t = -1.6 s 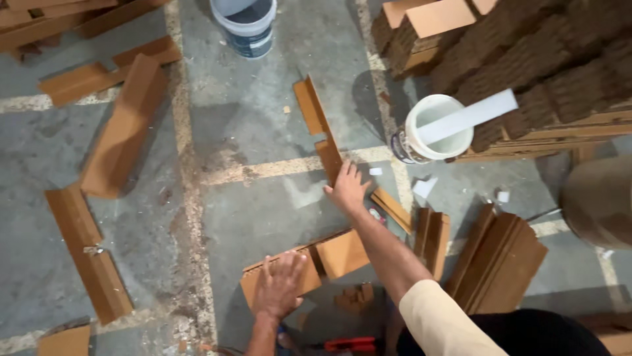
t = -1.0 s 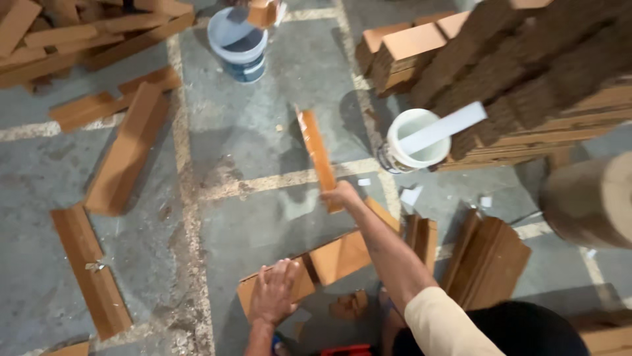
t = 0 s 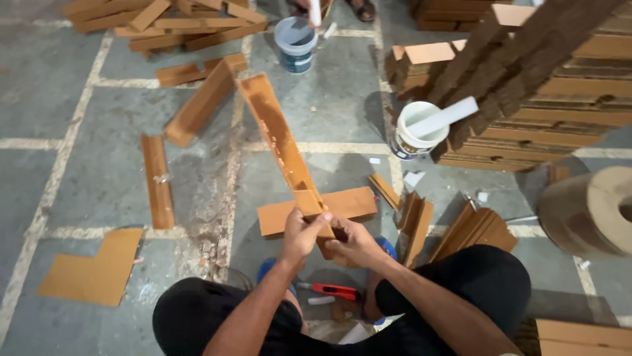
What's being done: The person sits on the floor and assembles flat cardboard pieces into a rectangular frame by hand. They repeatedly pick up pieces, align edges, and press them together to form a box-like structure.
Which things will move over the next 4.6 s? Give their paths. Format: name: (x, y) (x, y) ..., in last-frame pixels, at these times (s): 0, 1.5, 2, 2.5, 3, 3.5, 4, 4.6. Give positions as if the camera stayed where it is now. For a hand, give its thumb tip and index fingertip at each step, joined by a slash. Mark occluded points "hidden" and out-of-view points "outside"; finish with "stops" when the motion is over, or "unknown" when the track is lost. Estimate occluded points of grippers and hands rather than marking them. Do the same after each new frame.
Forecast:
notched cardboard angle strip: (294, 168) (343, 205) (319, 215) (320, 215) (325, 209) (325, 186) (290, 169) (323, 190)
left hand: (327, 213)/(325, 207) (333, 231)/(327, 189) (325, 211)/(322, 202) (320, 209)/(320, 194) (315, 204)/(319, 183) (338, 221)/(337, 214) (317, 202)/(320, 199) (320, 217)/(328, 198)
right hand: (326, 243)/(320, 222) (345, 225)/(350, 191) (331, 234)/(327, 215) (329, 233)/(328, 216) (335, 223)/(332, 209) (343, 215)/(348, 181) (322, 247)/(325, 236) (339, 226)/(324, 221)

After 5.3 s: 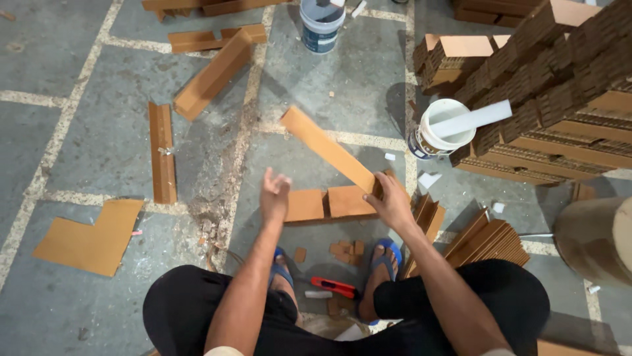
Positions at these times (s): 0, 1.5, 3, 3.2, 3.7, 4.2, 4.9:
notched cardboard angle strip: (334, 154) (328, 189) (332, 194) (328, 197) (329, 196) (329, 201) (331, 214)
left hand: (286, 179)/(268, 166) (306, 216)/(312, 185) (298, 193)/(279, 176) (267, 186)/(262, 192) (267, 186)/(268, 189) (262, 200)/(267, 199) (273, 214)/(268, 212)
right hand: (365, 196)/(375, 173) (345, 211)/(338, 179) (370, 190)/(378, 175) (391, 182)/(387, 191) (391, 188)/(386, 195) (396, 188)/(393, 183) (388, 198)/(392, 192)

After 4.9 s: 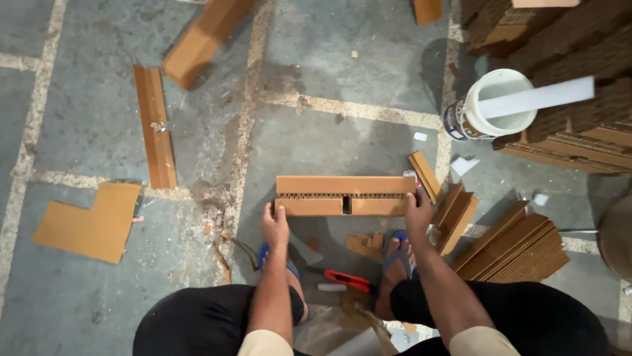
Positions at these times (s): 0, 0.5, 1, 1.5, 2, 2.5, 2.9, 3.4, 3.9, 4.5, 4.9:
left hand: (280, 203)/(274, 198) (283, 203)/(276, 200) (284, 202)/(277, 200) (314, 198)/(292, 177) (335, 213)/(344, 173) (334, 213)/(341, 171) (335, 215)/(342, 173) (338, 209)/(343, 172) (336, 214)/(343, 172) (305, 213)/(314, 177) (304, 209)/(316, 174)
right hand: (411, 192)/(416, 185) (410, 201)/(414, 192) (411, 200)/(410, 195) (397, 196)/(417, 180) (360, 187)/(369, 170) (382, 187)/(392, 165) (389, 180)/(393, 170) (351, 195)/(369, 167) (380, 213)/(385, 175) (384, 212)/(386, 174) (386, 214)/(388, 173)

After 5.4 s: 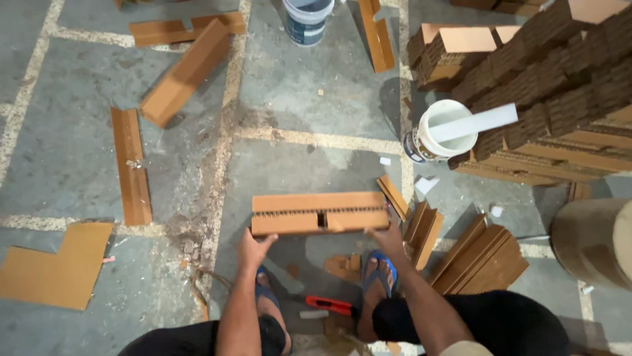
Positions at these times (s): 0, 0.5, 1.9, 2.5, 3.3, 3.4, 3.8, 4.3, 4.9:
notched cardboard angle strip: (320, 222) (313, 211) (310, 205) (311, 205) (312, 207) (312, 207) (312, 209) (308, 210) (313, 209)
left hand: (275, 233)/(255, 222) (302, 237)/(284, 204) (306, 223)/(311, 199) (301, 220)/(309, 201) (317, 232)/(306, 197) (320, 213)/(306, 196) (314, 191)/(300, 189) (260, 196)/(253, 204) (323, 193)/(314, 193)
right hand: (363, 228)/(371, 213) (346, 237)/(362, 200) (317, 190)/(322, 174) (359, 188)/(361, 182) (329, 228)/(324, 200) (330, 232)/(322, 205) (335, 227)/(319, 209) (331, 233)/(319, 210) (336, 231)/(325, 210)

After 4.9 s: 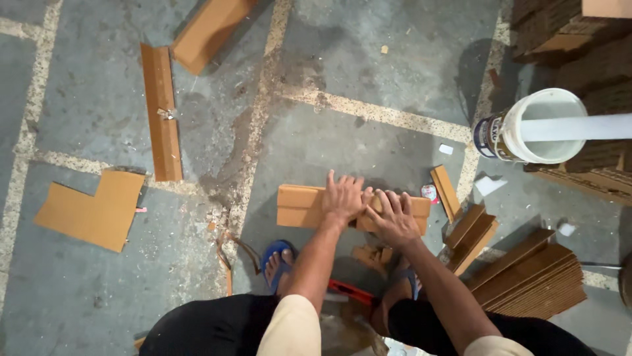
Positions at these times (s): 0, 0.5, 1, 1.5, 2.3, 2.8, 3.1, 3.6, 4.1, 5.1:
notched cardboard angle strip: (354, 199) (355, 196) (348, 200) (348, 192) (348, 194) (350, 192) (349, 192) (349, 192) (358, 196) (366, 222)
notched corrugated cardboard block: (353, 210) (355, 207) (347, 211) (346, 203) (347, 205) (349, 204) (347, 203) (348, 202) (356, 205) (366, 214)
left hand: (369, 185)/(358, 180) (324, 177)/(307, 174) (350, 231)/(348, 187) (342, 209)/(353, 184) (345, 214)/(353, 185) (344, 212)/(347, 185) (344, 217)/(351, 184) (344, 218)/(351, 183) (313, 191)/(288, 176) (359, 205)/(357, 194)
right hand: (374, 228)/(367, 203) (373, 230)/(366, 202) (370, 226)/(364, 196) (362, 235)/(364, 207) (379, 174)/(391, 169) (344, 184)/(356, 162) (379, 214)/(400, 189) (368, 220)/(387, 194) (437, 197)/(431, 199) (364, 204)/(373, 189)

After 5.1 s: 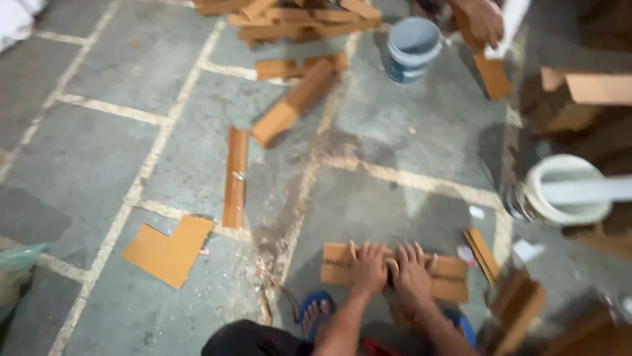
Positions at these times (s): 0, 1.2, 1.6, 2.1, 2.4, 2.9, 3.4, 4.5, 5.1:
notched cardboard angle strip: (394, 280) (383, 297) (373, 269) (372, 271) (369, 274) (376, 271) (378, 238) (377, 242) (384, 253)
notched corrugated cardboard block: (394, 272) (383, 288) (373, 259) (373, 262) (370, 262) (376, 261) (376, 246) (375, 251) (382, 263)
left hand: (387, 261)/(385, 251) (345, 264)/(337, 257) (374, 249)/(365, 237) (370, 253)/(363, 237) (326, 241)/(319, 234) (315, 230)/(306, 225) (307, 233)/(310, 237) (362, 253)/(375, 233) (371, 261)/(379, 238)
right hand: (392, 262)/(401, 248) (424, 277)/(436, 265) (378, 248)/(387, 235) (379, 252)/(387, 237) (416, 256)/(427, 244) (438, 243)/(449, 235) (450, 247)/(449, 250) (384, 273)/(395, 236) (380, 230)/(388, 220)

